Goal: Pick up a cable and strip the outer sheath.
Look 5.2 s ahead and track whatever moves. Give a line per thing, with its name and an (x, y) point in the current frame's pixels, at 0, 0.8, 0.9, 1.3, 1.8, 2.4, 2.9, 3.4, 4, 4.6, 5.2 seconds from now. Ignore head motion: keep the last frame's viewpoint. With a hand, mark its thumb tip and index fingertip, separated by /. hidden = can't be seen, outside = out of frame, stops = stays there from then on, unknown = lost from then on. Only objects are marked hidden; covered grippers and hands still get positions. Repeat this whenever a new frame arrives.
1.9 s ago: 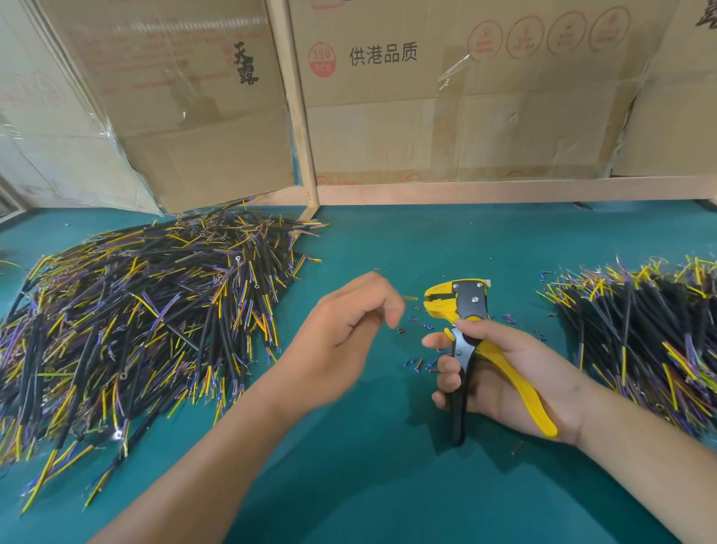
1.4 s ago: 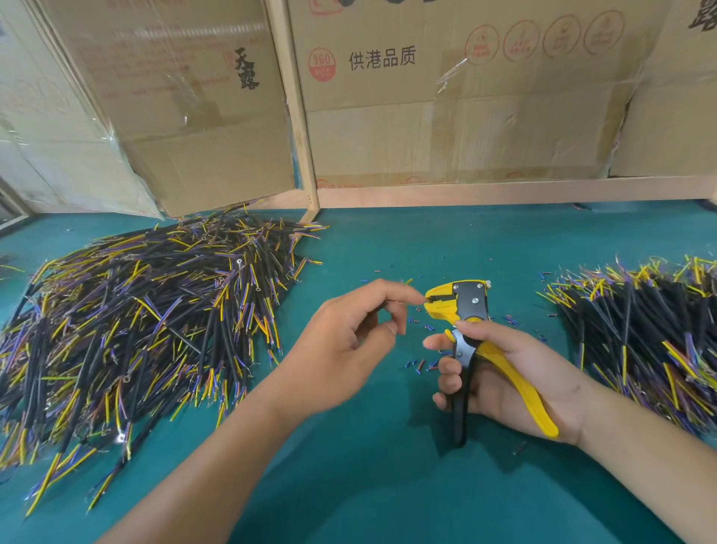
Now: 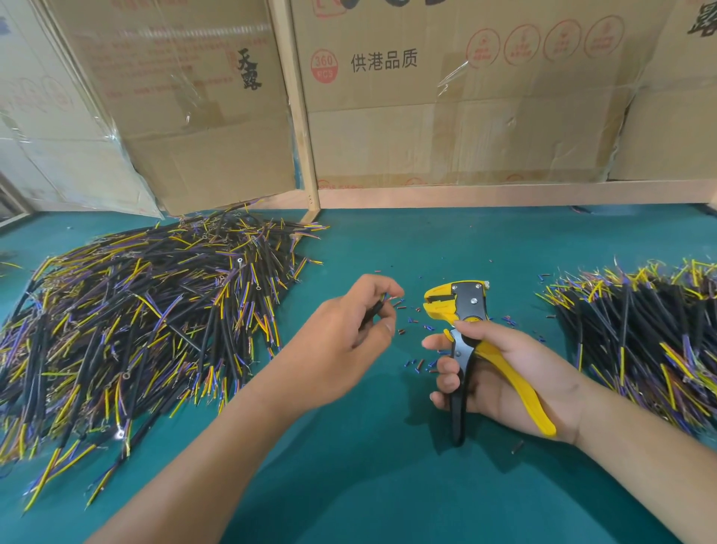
yellow and black wire stripper: (468, 333) (467, 333) (467, 333) (468, 333) (474, 330) (475, 331) (477, 330) (471, 335) (459, 358) (463, 361) (466, 359)
short black cable with colored wires: (372, 313) (370, 299) (364, 299) (370, 290) (385, 332) (384, 331) (383, 330) (363, 319) (365, 311) (374, 312) (374, 314)
left hand: (389, 321)/(401, 298) (373, 294)/(370, 293) (373, 295)/(392, 296) (360, 294)/(360, 301) (378, 334)/(364, 337) (410, 325)/(424, 334) (409, 336)/(414, 337) (393, 313)/(379, 317) (387, 299)/(379, 318) (390, 301)/(386, 324) (393, 301)/(384, 323)
right hand: (446, 328)/(418, 349) (447, 328)/(421, 349) (448, 329)/(420, 349) (448, 329)/(419, 349) (445, 325)/(440, 347) (431, 343)/(431, 355) (432, 342)/(431, 347) (429, 349)/(433, 359) (425, 379)/(417, 391) (426, 376)/(422, 394) (425, 369)/(426, 401)

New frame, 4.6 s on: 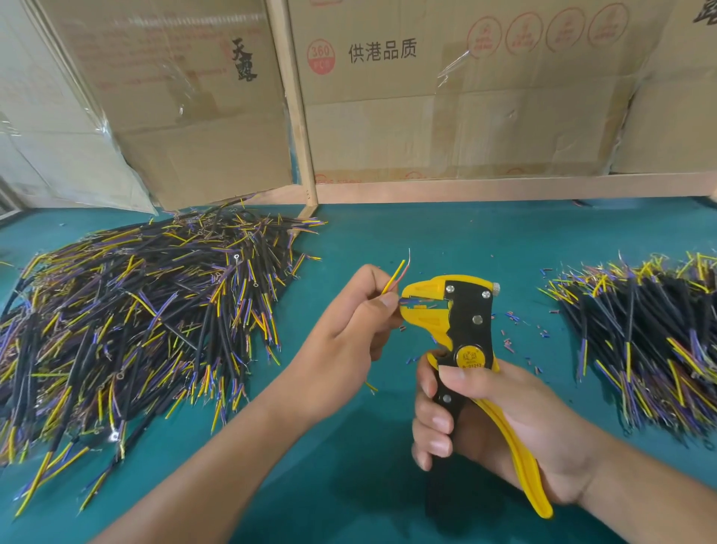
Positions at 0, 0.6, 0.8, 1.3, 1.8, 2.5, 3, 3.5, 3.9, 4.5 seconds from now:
yellow and black wire stripper: (468, 359) (471, 357) (473, 356) (479, 344) (495, 320) (467, 340) (468, 342) (464, 361) (469, 372) (475, 368)
short black cable with colored wires: (375, 308) (376, 311) (376, 310) (373, 308) (322, 289) (341, 316) (339, 324) (341, 334) (352, 338) (359, 336)
left hand: (392, 297)/(388, 321) (395, 297)/(386, 320) (392, 297)/(390, 320) (394, 290)/(386, 322) (345, 281)/(335, 302) (372, 290)/(369, 293) (369, 298)/(374, 296) (363, 315)/(368, 313) (375, 319)/(379, 317) (374, 321)/(379, 313)
right hand: (430, 375)/(426, 393) (430, 367)/(430, 400) (431, 362)/(443, 403) (443, 343)/(461, 392) (452, 320)/(442, 346) (439, 350)/(405, 367) (440, 348)/(406, 364) (438, 378)/(404, 394) (443, 392)/(403, 406) (437, 377)/(413, 410)

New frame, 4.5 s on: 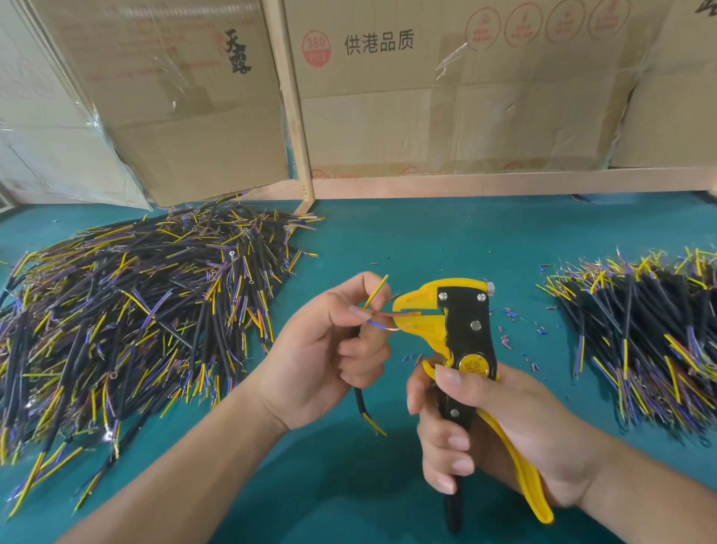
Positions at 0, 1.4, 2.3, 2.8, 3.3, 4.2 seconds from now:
yellow and black wire stripper: (472, 368) (468, 367) (468, 348) (465, 348) (466, 353) (484, 334)
short black cable with colored wires: (354, 335) (345, 342) (332, 340) (323, 338) (314, 339) (295, 319)
left hand: (369, 320)/(375, 312) (373, 318)/(370, 326) (369, 322)/(358, 332) (362, 323)/(353, 332) (356, 328)/(348, 338) (328, 292)/(322, 304)
right hand: (433, 378)/(408, 410) (433, 373)/(407, 406) (444, 354)/(428, 390) (447, 359)/(420, 393) (444, 373)/(420, 395) (457, 351)/(410, 349)

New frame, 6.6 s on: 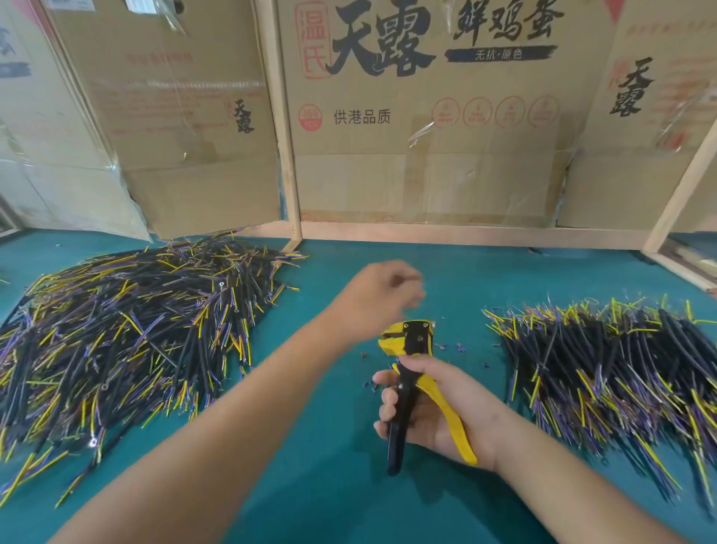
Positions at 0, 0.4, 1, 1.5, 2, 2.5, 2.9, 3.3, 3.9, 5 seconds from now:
yellow and black wire stripper: (412, 368) (408, 366) (408, 366) (413, 368) (413, 368) (412, 369) (412, 368) (411, 370) (422, 362) (432, 354)
short black cable with colored wires: hidden hidden (244, 313) (256, 325) (244, 306) (235, 273) (329, 318) (346, 330) (346, 331) (347, 360)
left hand: (416, 289)/(421, 290) (246, 312)/(216, 322) (250, 315)/(235, 325) (260, 331)/(268, 330) (274, 302)/(273, 304) (260, 255)/(259, 272) (323, 284)/(313, 311) (344, 299)/(328, 324) (341, 301)/(332, 328) (384, 357)/(383, 371)
right hand: (374, 365)/(357, 391) (387, 359)/(367, 385) (387, 360)/(365, 387) (392, 362)/(372, 387) (391, 363)/(370, 389) (389, 368)/(369, 391) (389, 365)/(373, 392) (377, 389)/(376, 397) (388, 382)/(381, 386) (396, 361)/(392, 379)

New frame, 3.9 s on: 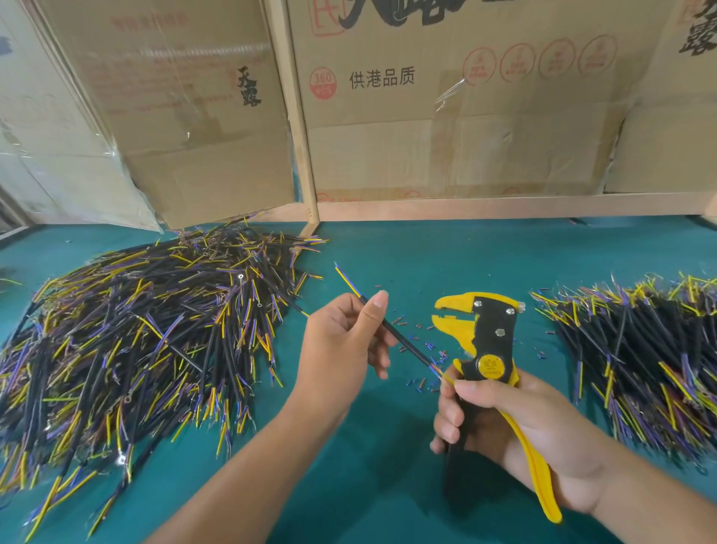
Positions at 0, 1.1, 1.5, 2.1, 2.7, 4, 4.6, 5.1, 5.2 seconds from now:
yellow and black wire stripper: (490, 367) (502, 358) (509, 350) (506, 352) (512, 348) (506, 354) (481, 378) hidden hidden
short black cable with colored wires: (392, 331) (396, 364) (415, 363) (419, 371) (418, 362) (397, 344) (381, 325) hidden hidden
left hand: (382, 295)/(373, 326) (438, 359)/(437, 374) (446, 353)/(449, 361) (451, 358)/(454, 369) (447, 350)/(452, 358) (432, 337)/(426, 348) (411, 318)/(404, 329) unknown
right hand: (451, 393)/(440, 395) (459, 367)/(452, 385) (468, 359)/(452, 368) (460, 360)/(455, 379) (462, 362)/(460, 368) (455, 369)/(454, 373) (451, 400)/(410, 383) unknown

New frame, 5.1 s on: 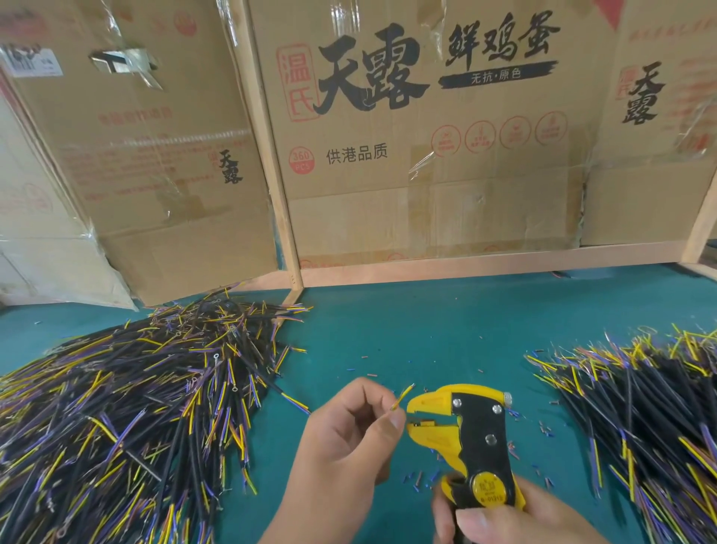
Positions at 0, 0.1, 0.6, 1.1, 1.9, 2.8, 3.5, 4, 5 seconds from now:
yellow and black wire stripper: hidden hidden hidden hidden (500, 454) (490, 472) (499, 462) (495, 471) (495, 470)
short black cable with colored wires: hidden hidden hidden hidden (362, 417) (366, 424) (369, 444) (361, 450) (365, 437)

